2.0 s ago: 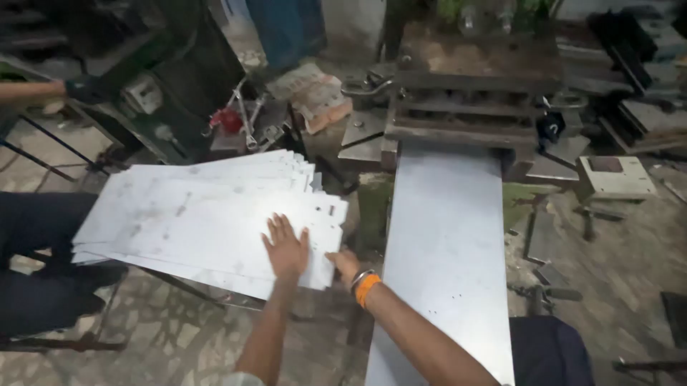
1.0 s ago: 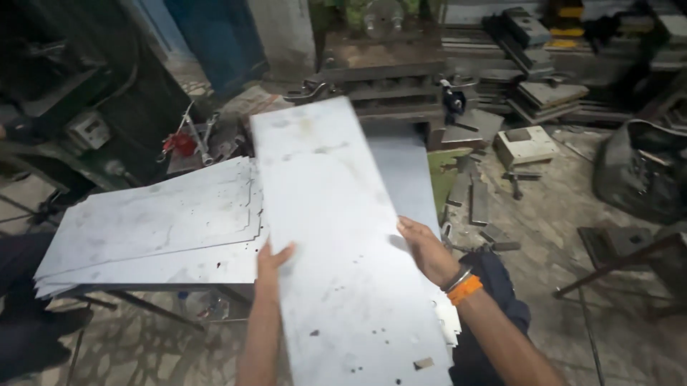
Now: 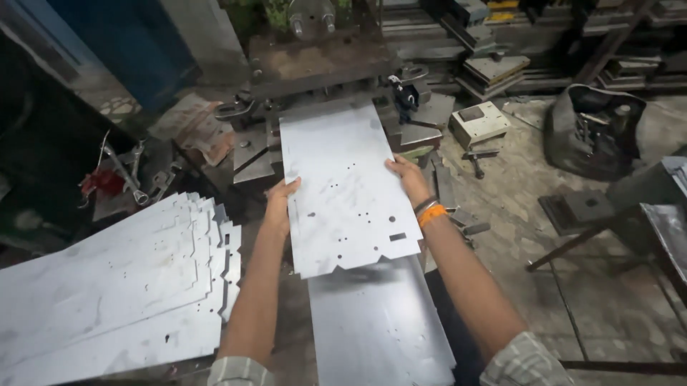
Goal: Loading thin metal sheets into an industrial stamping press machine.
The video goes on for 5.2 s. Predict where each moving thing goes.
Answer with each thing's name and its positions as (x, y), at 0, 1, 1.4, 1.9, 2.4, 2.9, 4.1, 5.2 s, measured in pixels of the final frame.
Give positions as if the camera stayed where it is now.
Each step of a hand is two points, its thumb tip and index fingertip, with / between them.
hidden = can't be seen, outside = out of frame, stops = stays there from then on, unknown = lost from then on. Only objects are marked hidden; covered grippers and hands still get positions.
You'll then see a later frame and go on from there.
punched metal sheet: (346, 175) (348, 167) (345, 166) (343, 181) (362, 324) (345, 296) (380, 296) (380, 296)
punched metal sheet: (102, 273) (102, 273) (102, 273) (102, 273) (102, 273) (102, 273) (92, 300) (349, 305)
left hand: (298, 181)/(297, 177) (306, 164)/(303, 162) (304, 163)/(299, 161) (303, 172)/(298, 166) (318, 305)/(316, 284) (310, 284)/(301, 271) (213, 248)/(205, 237) (297, 354)/(303, 331)
right hand: (387, 163)/(388, 155) (386, 149)/(387, 141) (385, 149)/(387, 141) (383, 157)/(387, 145) (410, 299)/(406, 274) (385, 259)/(398, 245) (237, 273)/(242, 267) (397, 297)/(409, 266)

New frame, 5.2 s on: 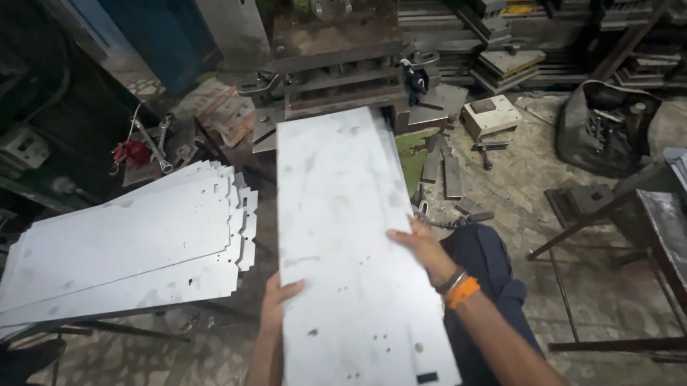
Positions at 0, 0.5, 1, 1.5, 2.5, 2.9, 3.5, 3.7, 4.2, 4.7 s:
punched metal sheet: (349, 247) (365, 226) (359, 164) (360, 136) (365, 129) (363, 128) (363, 142) (371, 188) (362, 213) (363, 192)
left hand: (299, 287)/(305, 270) (324, 255)/(316, 246) (319, 159)/(317, 157) (323, 126)/(319, 128) (326, 130)/(324, 130) (325, 131)/(323, 131) (329, 149)/(324, 142) (319, 194)/(321, 197) (330, 214)/(321, 217) (208, 207)/(186, 207)
right hand: (393, 237)/(407, 216) (406, 208)/(404, 195) (406, 144)/(405, 142) (391, 116)/(395, 110) (402, 123)/(403, 115) (400, 125)/(402, 116) (400, 142)/(401, 133) (423, 183)/(416, 178) (403, 200)/(406, 187) (289, 217)/(288, 204)

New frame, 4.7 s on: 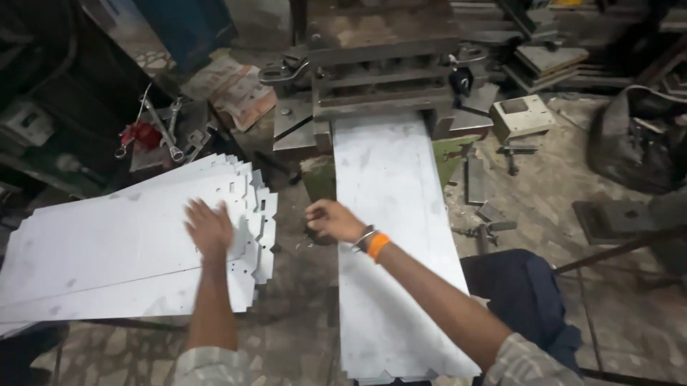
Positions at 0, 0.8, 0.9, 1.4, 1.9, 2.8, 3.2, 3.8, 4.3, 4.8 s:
punched metal sheet: (129, 236) (219, 220) (227, 223) (374, 237) (416, 209) (399, 136) (398, 134) (401, 130) (401, 138) (410, 245)
left hand: (222, 204)/(198, 202) (214, 246)/(220, 241) (230, 261)/(230, 258) (343, 281)/(338, 261) (378, 236)/(374, 224) (362, 127)/(359, 129) (360, 130)/(357, 130) (361, 128)/(357, 130) (354, 135)/(342, 131) (354, 219)/(347, 204)
right hand: (310, 224)/(309, 209) (332, 227)/(322, 233) (391, 220)/(354, 229) (434, 252)/(433, 231) (479, 223)/(472, 207) (442, 127)/(443, 115) (439, 128)/(440, 115) (437, 128)/(439, 116) (436, 131)/(445, 114) (442, 218)/(441, 219)

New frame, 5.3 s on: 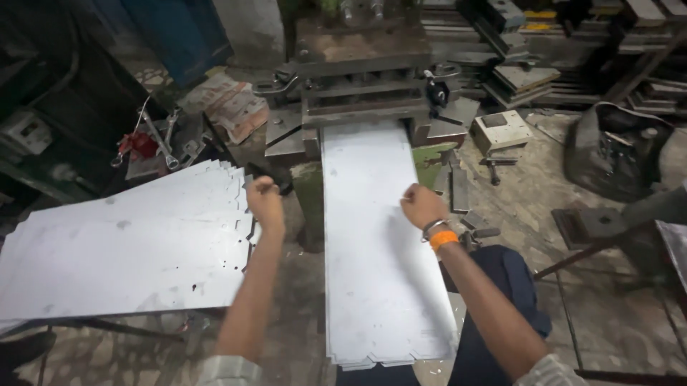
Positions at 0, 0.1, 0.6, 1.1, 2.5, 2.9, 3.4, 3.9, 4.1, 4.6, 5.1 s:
punched metal sheet: (134, 252) (134, 252) (158, 255) (237, 231) (387, 169) (387, 158) (390, 157) (386, 155) (389, 153) (392, 163) (397, 251)
left hand: (273, 184)/(269, 180) (250, 182)/(247, 173) (269, 230)/(252, 226) (198, 263)/(208, 257) (344, 159)/(338, 154) (344, 143)/(340, 141) (351, 142)/(346, 140) (349, 142)/(343, 141) (348, 138)/(342, 138) (354, 148)/(345, 144) (357, 251)/(346, 238)
right hand: (404, 203)/(406, 198) (374, 204)/(372, 198) (278, 248)/(291, 244) (367, 208)/(359, 231) (432, 156)/(436, 148) (426, 136)/(428, 128) (429, 138)/(433, 130) (425, 138)/(429, 130) (425, 136)/(430, 127) (427, 145)/(433, 131) (434, 235)/(436, 230)

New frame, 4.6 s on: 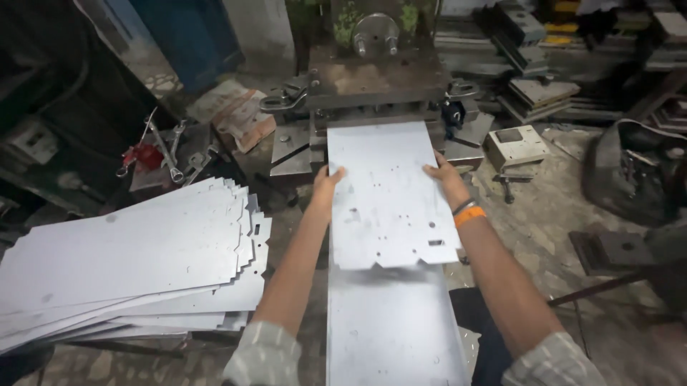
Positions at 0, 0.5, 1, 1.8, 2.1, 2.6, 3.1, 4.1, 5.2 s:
punched metal sheet: (386, 186) (390, 285) (367, 258) stops
punched metal sheet: (129, 247) (129, 247) (129, 247) (148, 259) (183, 250) (292, 284) (385, 269) (383, 173) (385, 165)
left hand: (347, 169)/(338, 164) (347, 282)/(337, 265) (262, 222)/(251, 216) (247, 255)/(234, 239) (149, 299)/(169, 298) (249, 347)/(251, 329) (341, 312)/(339, 284) (342, 159)/(339, 155) (344, 154)/(343, 156)
right hand: (423, 166)/(431, 150) (429, 268)/(431, 261) (400, 223)/(402, 213) (271, 261)/(274, 259) (272, 263)/(267, 262) (389, 273)/(362, 284) (437, 276)/(429, 268) (437, 177)/(433, 170) (431, 166)/(431, 155)

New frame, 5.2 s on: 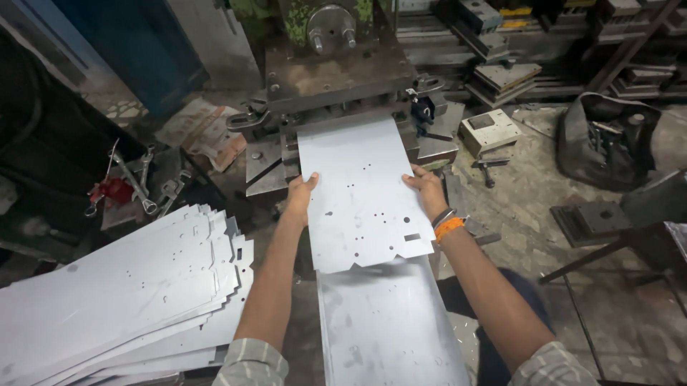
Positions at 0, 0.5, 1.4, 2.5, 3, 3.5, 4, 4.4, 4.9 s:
punched metal sheet: (360, 182) (359, 185) (380, 318) (352, 288) (352, 288) (352, 288) hidden hidden hidden
punched metal sheet: (107, 284) (107, 284) (107, 284) (107, 284) (172, 277) (259, 298) (370, 267) (374, 257) (371, 245)
left hand: (317, 174)/(317, 176) (316, 172)/(314, 172) (329, 263)/(326, 256) (231, 281)/(204, 276) (152, 339)/(161, 348) outside/(200, 371) (330, 298)/(325, 289) (335, 301)/(332, 291) (327, 267)/(325, 262)
right hand: (407, 177)/(406, 165) (403, 176)/(406, 160) (408, 256)/(410, 245) (269, 285)/(274, 267) (263, 286)/(264, 288) (350, 303)/(322, 301) (414, 276)/(412, 274) (425, 276)/(424, 267) (426, 263)/(423, 257)

